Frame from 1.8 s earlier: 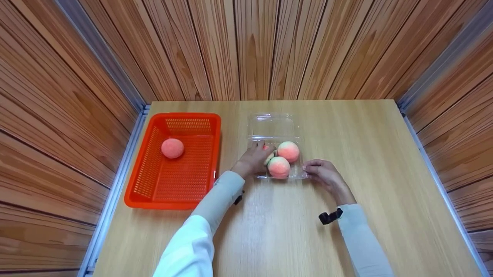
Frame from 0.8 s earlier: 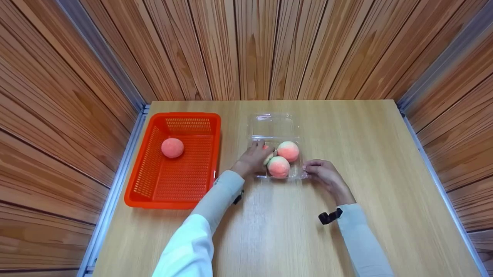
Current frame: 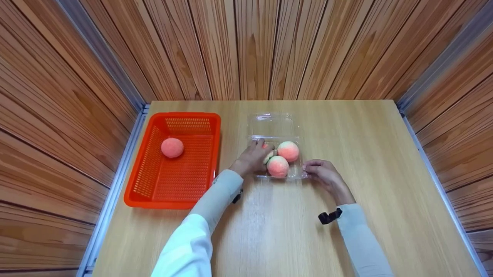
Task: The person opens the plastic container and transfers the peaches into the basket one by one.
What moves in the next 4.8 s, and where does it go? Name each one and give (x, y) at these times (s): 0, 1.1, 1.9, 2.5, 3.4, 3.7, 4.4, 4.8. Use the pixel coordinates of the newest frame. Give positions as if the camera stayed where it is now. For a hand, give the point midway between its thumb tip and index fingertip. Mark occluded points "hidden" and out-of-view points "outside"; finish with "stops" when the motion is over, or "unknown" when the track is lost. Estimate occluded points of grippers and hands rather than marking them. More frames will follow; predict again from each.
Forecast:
pink and cream peach: (264, 153) (265, 152) (267, 150) (268, 149) (266, 147) (265, 146) (263, 143) (261, 142)
left hand: (274, 160) (276, 157) (278, 155) (277, 154) (276, 152) stops

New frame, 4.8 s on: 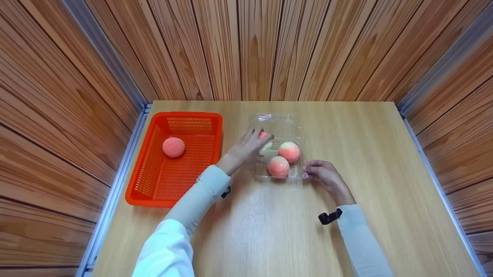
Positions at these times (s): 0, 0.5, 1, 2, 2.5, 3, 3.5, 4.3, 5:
pink and cream peach: (263, 142) (261, 141) (256, 137) (251, 135) (248, 134) (245, 134) (243, 134) (238, 133) (235, 131)
left hand: (274, 149) (271, 149) (268, 144) (262, 141) (259, 140) (258, 140) (255, 138) (250, 137) (246, 135)

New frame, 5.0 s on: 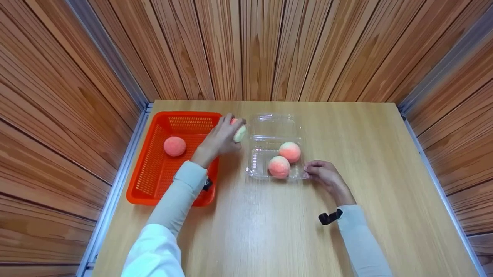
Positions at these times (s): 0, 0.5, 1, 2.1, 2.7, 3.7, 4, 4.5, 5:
pink and cream peach: (236, 130) (232, 129) (228, 127) (222, 127) (218, 127) (211, 127) (209, 127) (206, 129) (203, 132)
left hand: (247, 135) (244, 133) (241, 132) (234, 130) (230, 130) (222, 130) (220, 130) (217, 132) (214, 133)

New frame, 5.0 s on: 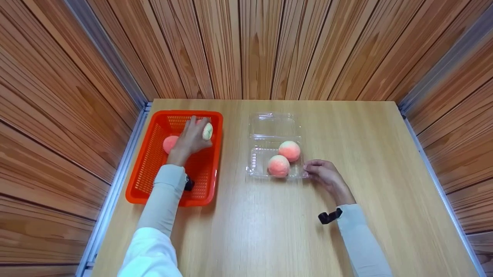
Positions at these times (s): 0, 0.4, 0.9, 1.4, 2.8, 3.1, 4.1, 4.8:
pink and cream peach: (203, 131) (201, 133) (201, 134) (201, 136) (199, 141) stops
left hand: (214, 132) (212, 134) (212, 136) (212, 137) (211, 142) (211, 143) (211, 146) (211, 147)

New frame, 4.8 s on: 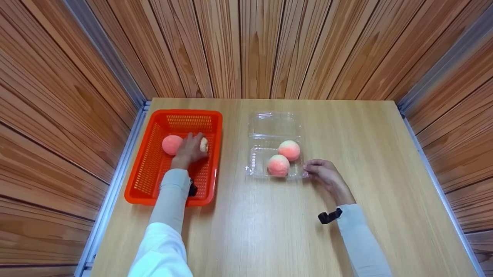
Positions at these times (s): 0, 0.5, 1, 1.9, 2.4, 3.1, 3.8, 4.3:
left hand: (211, 147) (211, 146) (211, 145) (210, 143) (209, 142) (209, 140) stops

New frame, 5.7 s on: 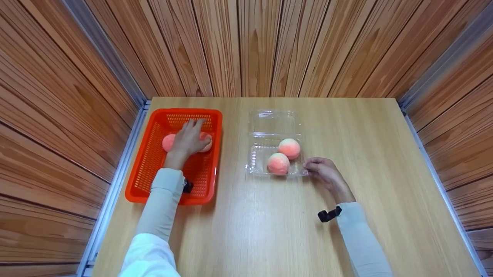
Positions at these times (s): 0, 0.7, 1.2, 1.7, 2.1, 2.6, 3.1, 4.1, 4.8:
left hand: (211, 129) (215, 126) (216, 126) (220, 126) (223, 127) (228, 128) (233, 130) (245, 133) (254, 134)

